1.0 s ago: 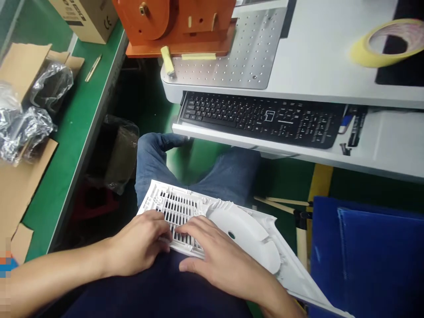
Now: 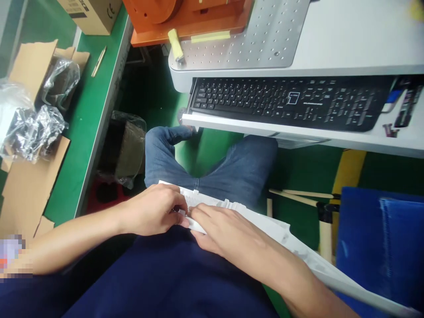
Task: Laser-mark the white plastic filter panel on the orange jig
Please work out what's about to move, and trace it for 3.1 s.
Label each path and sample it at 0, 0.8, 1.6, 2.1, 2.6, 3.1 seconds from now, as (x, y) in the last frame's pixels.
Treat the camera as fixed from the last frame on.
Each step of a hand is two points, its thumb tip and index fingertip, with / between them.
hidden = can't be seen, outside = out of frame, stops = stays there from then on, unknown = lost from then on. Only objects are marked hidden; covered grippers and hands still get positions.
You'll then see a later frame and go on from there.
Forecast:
white plastic filter panel: (229, 212) (256, 216) (199, 209) (202, 209) (224, 222) (179, 208)
left hand: (185, 219)/(185, 218) (139, 155)/(139, 155) (127, 164)/(125, 167) (181, 214)/(178, 193) (153, 208)/(157, 202) (114, 225)/(117, 215)
right hand: (197, 229)/(195, 228) (201, 216)/(198, 217) (197, 216)/(193, 212) (197, 218)/(191, 206) outside/(371, 221) (279, 198)/(268, 210)

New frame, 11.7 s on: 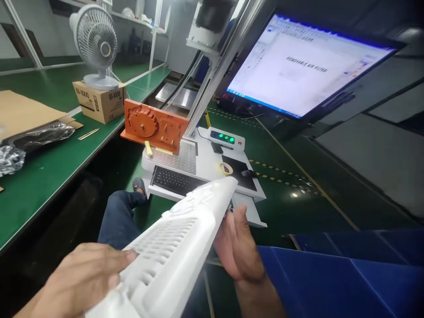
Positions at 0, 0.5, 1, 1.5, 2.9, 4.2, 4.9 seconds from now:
white plastic filter panel: (182, 243) (231, 209) (165, 212) (153, 173) (161, 130) (164, 126) (158, 127)
left hand: (109, 278)/(123, 264) (166, 270)/(177, 236) unknown
right hand: (235, 202)/(206, 192) (234, 206)/(233, 181) (210, 246)/(196, 215) (203, 184)/(211, 174) (186, 139)/(192, 140) (188, 133)/(197, 122) (183, 132)/(186, 121)

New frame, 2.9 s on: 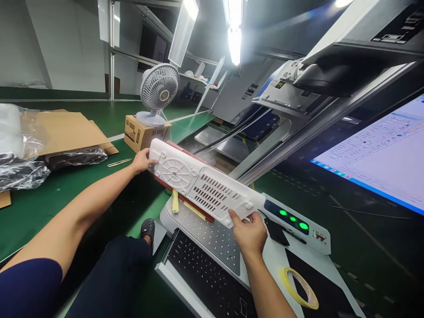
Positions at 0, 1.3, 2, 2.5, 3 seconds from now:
white plastic filter panel: (197, 183) (199, 180) (187, 176) (186, 169) (186, 169)
left hand: (160, 162)/(155, 152) (173, 160)/(172, 140) (180, 160)/(181, 146) (138, 174)/(140, 163) (115, 182)/(115, 175)
right hand: (231, 209)/(239, 213) (236, 202)/(254, 192) (226, 195)/(235, 181) (251, 249)/(252, 239) outside/(249, 312)

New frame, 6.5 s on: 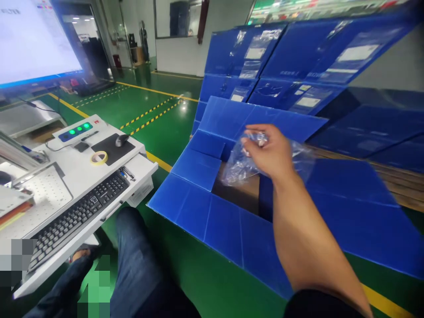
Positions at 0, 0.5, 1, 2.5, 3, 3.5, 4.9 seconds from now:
white plastic filter panel: (8, 200) (8, 200) (8, 200) (8, 200) (8, 200) (8, 200) (26, 200)
clear plastic bag: (258, 161) (154, 207) (124, 248) (185, 150) (143, 235) (82, 232) (75, 219)
right hand: (240, 141)/(241, 131) (149, 271)/(144, 286) (108, 242)/(101, 223) (138, 216)/(146, 217) (125, 209)/(127, 194) (52, 204)/(68, 190) (23, 196)/(36, 192)

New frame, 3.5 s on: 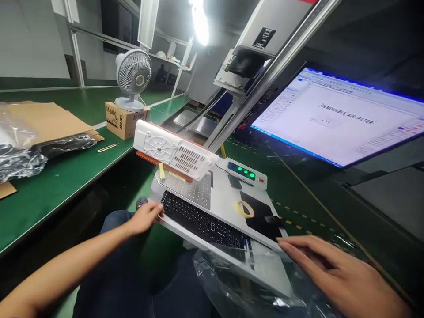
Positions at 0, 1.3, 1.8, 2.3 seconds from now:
white plastic filter panel: (174, 152) (176, 152) (172, 170) (176, 197)
clear plastic bag: (258, 283) (203, 218) (219, 247) (236, 315)
left hand: (164, 205)/(163, 215) (147, 144)/(141, 141) (132, 163)/(125, 157) (117, 173)/(110, 166)
right hand: (280, 247)/(281, 242) (204, 172)/(205, 175) (227, 195)/(231, 211) (270, 238)/(263, 240)

